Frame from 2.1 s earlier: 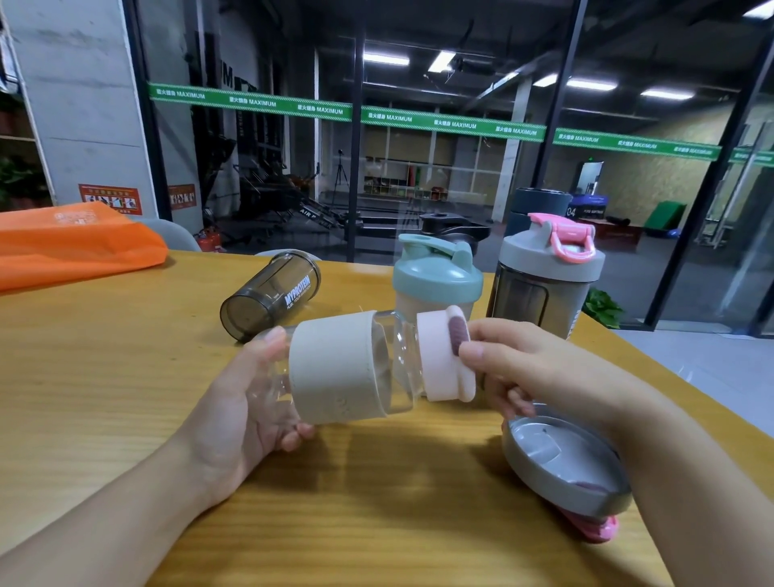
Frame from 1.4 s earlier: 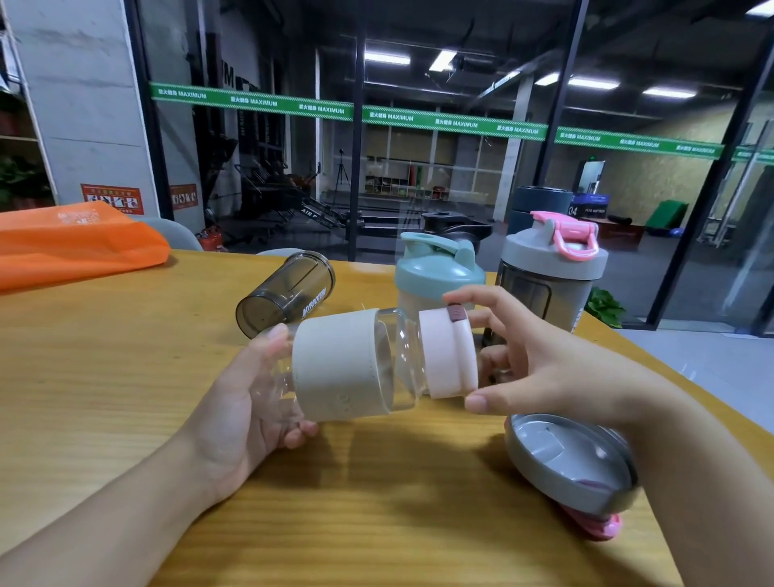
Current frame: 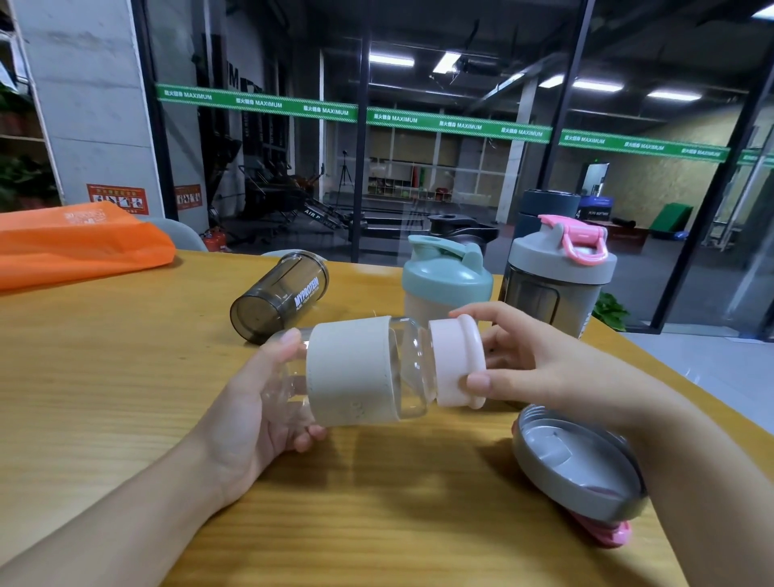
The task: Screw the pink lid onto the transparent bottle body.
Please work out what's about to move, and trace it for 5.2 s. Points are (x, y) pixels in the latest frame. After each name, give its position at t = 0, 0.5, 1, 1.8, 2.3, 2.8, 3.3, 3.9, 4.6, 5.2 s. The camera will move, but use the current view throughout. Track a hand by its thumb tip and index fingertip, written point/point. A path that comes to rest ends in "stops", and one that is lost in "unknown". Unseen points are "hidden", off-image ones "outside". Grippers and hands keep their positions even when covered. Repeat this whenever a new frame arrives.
transparent bottle with gray sleeve: (356, 370) (356, 376) (353, 370) (353, 367) (351, 370) (352, 373) (350, 370) (349, 375) (344, 370) (384, 369)
pale pink lid: (457, 362) (460, 370) (454, 362) (452, 357) (451, 361) (452, 366) (451, 359) (454, 372) (448, 356) (482, 323)
left hand: (305, 345)/(347, 350) (306, 346)/(345, 354) (304, 341)/(340, 356) (303, 342)/(343, 346) (300, 337)/(340, 351) (301, 342)/(342, 352) (301, 339)/(347, 354) (305, 344)/(347, 353) (303, 335)/(346, 367) (334, 392)/(370, 382)
right hand: (463, 388)/(441, 323) (469, 317)/(453, 382) (460, 380)/(437, 330) (461, 408)/(439, 310) (462, 346)/(444, 337) (447, 361)/(440, 348) (452, 421)/(439, 310) (443, 346)/(470, 376) (441, 421)/(437, 312) (484, 348)/(461, 281)

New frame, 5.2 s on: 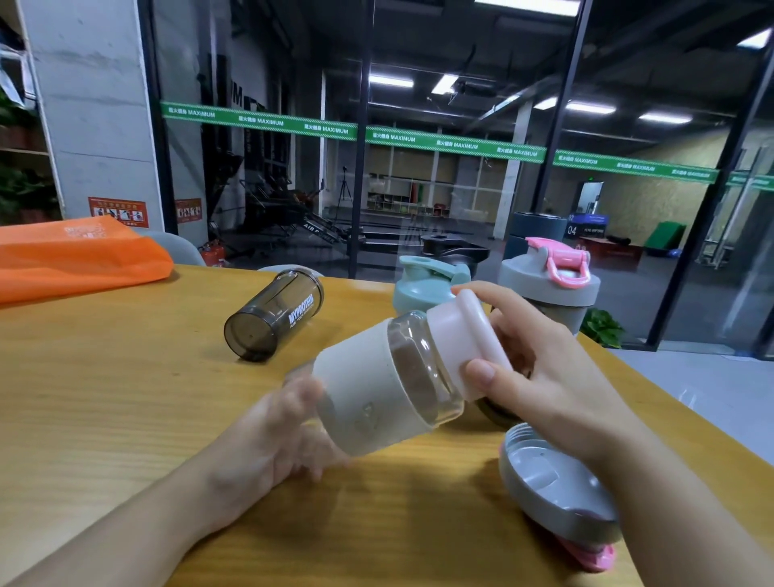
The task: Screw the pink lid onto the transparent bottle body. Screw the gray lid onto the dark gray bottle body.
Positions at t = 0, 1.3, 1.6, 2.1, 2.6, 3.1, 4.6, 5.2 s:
transparent bottle with gray sleeve: (373, 387) (323, 343) (315, 326) (324, 331) (327, 334) (333, 318) stops
pale pink lid: (467, 344) (345, 249) (322, 247) (332, 258) (338, 260) stops
dark gray Myprotein bottle body: (275, 315) (275, 315) (275, 315) (266, 308) (256, 294) (247, 283) (341, 363) (344, 372)
gray lid with pink flip cap: (559, 488) (559, 488) (559, 488) (559, 488) (559, 488) (559, 488) (559, 488) (544, 462)
left hand: (320, 412)/(359, 399) (300, 376)/(253, 301) (298, 350)/(256, 298) (280, 342)/(232, 313) (270, 330)/(217, 313) (270, 335)/(204, 325) (239, 348)/(289, 370) (248, 352)/(302, 370)
right hand: (468, 369)/(447, 302) (297, 263)/(340, 265) (278, 250)/(324, 240) (299, 259)/(341, 252) (305, 260)/(350, 259) (267, 287)/(348, 220) (537, 551)/(600, 379) (512, 509)/(553, 404)

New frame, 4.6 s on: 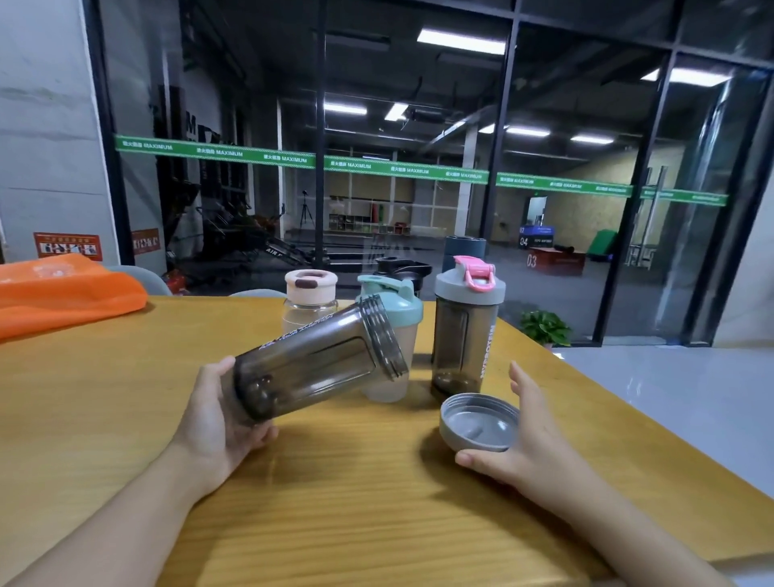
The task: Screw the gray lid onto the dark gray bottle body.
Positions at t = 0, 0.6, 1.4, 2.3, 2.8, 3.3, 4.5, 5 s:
dark gray Myprotein bottle body: (317, 361) (320, 367) (305, 373) (318, 378) (323, 387) (324, 388) hidden (345, 384)
gray lid with pink flip cap: (479, 425) (456, 406) (409, 376) (420, 373) (418, 378) (417, 378) (432, 377) (435, 377)
left hand: (237, 355)/(277, 369) (244, 358)/(287, 369) (226, 338)/(261, 358) (273, 353)/(284, 358) (281, 355)/(290, 375) (280, 354)/(288, 376) unknown
right hand: (457, 467)/(505, 358) (445, 450)/(470, 376) (402, 401)/(394, 353) (413, 413)/(407, 341) (406, 425)/(404, 344) (401, 411)/(400, 350) (415, 379)/(417, 348) (423, 368)/(412, 362)

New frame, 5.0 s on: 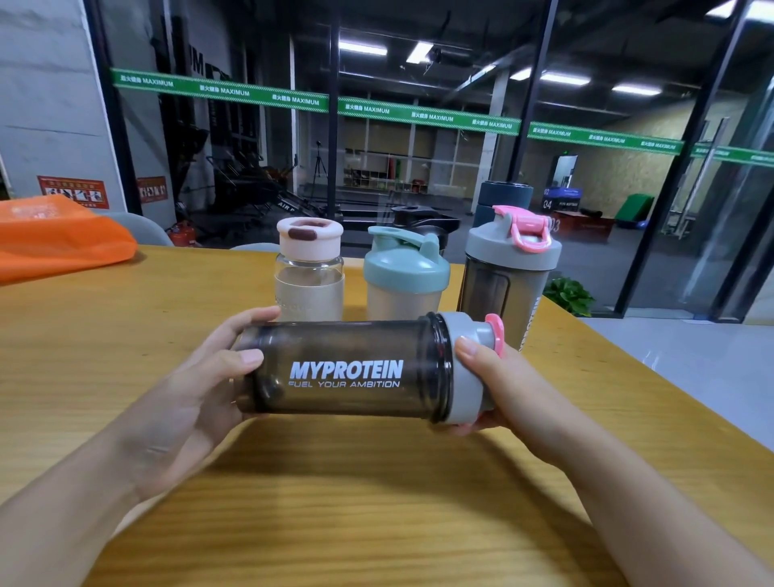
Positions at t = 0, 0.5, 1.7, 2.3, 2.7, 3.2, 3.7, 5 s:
dark gray Myprotein bottle body: (345, 368) (345, 371) (361, 359) (356, 359) (370, 360) (369, 360) (361, 352) (368, 351)
gray lid with pink flip cap: (468, 366) (468, 358) (479, 355) (478, 346) (488, 345) (486, 345) (483, 340) (490, 337)
left hand: (257, 388)/(288, 308) (234, 326)/(318, 361) (276, 391)/(289, 297) (268, 341)/(321, 358) (287, 418)/(306, 336) (274, 397)/(297, 306) (269, 371)/(322, 353) (245, 351)/(327, 365)
right hand: (452, 351)/(433, 338) (463, 352)/(469, 301) (461, 319)/(436, 341) (471, 337)/(473, 290) (481, 318)/(459, 316) (473, 321)/(466, 303) (478, 339)/(484, 281) (483, 335)/(474, 296)

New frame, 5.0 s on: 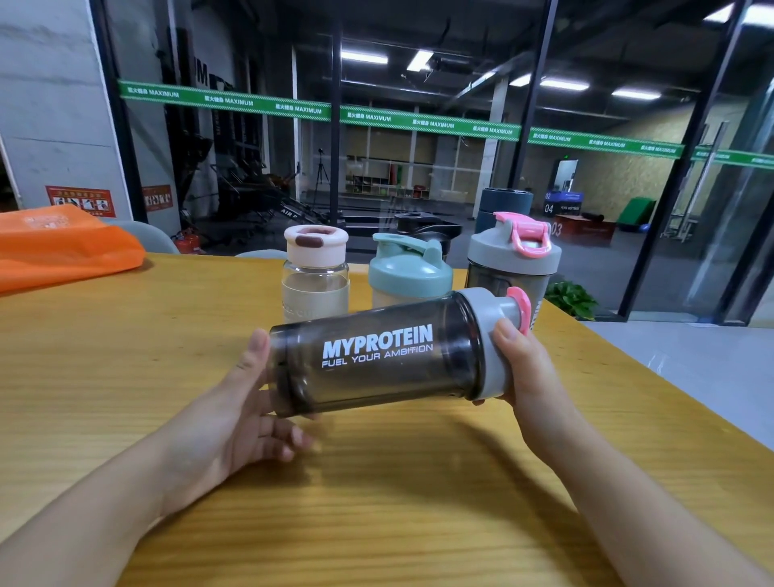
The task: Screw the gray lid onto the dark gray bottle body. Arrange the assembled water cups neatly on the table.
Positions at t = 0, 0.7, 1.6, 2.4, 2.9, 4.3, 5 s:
dark gray Myprotein bottle body: (374, 355) (377, 359) (372, 369) (380, 359) (389, 365) (523, 368) (642, 375)
gray lid with pink flip cap: (492, 340) (493, 343) (481, 348) (497, 340) (499, 338) (624, 260) (667, 264)
left hand: (259, 354)/(334, 369) (289, 395)/(329, 360) (286, 364)/(311, 324) (288, 383)/(338, 360) (317, 435)/(329, 347) (481, 504)/(438, 365) (486, 334)/(522, 204)
right hand: (485, 338)/(476, 300) (490, 333)/(475, 301) (481, 338)/(477, 291) (494, 335)/(477, 305) (506, 323)/(473, 300) (617, 236)/(614, 233) (642, 267)/(646, 225)

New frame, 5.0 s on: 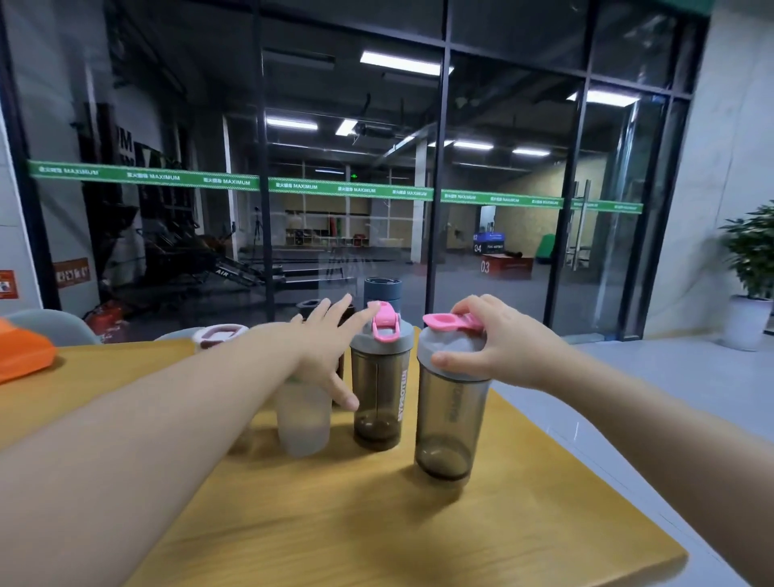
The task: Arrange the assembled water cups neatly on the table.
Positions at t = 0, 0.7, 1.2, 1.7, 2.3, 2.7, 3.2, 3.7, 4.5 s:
dark gray Myprotein bottle body: (450, 424) (433, 434) stops
gray lid with pink flip cap: (455, 346) (436, 357) (434, 356) (434, 355) (441, 359) stops
smoky shaker with gray and pink lid: (381, 379) (378, 370) (387, 373) (397, 374) stops
dark blue tumbler: (382, 294) (382, 294) (382, 294) (382, 294) (377, 332) stops
left hand: (355, 405)/(377, 301) (381, 340)/(408, 317) (427, 326)/(393, 315) (436, 305)/(403, 300) (397, 275)/(372, 274) (405, 275)/(387, 286) (407, 277)/(391, 292) (377, 280)/(365, 274) (325, 340)/(325, 329)
right hand: (430, 354)/(446, 318) (409, 365)/(425, 329) (407, 364)/(422, 326) (410, 373)/(424, 328) (427, 297)/(410, 299) (427, 297)/(408, 298) (422, 292)/(406, 296) (391, 282)/(389, 298) (388, 292)/(391, 308)

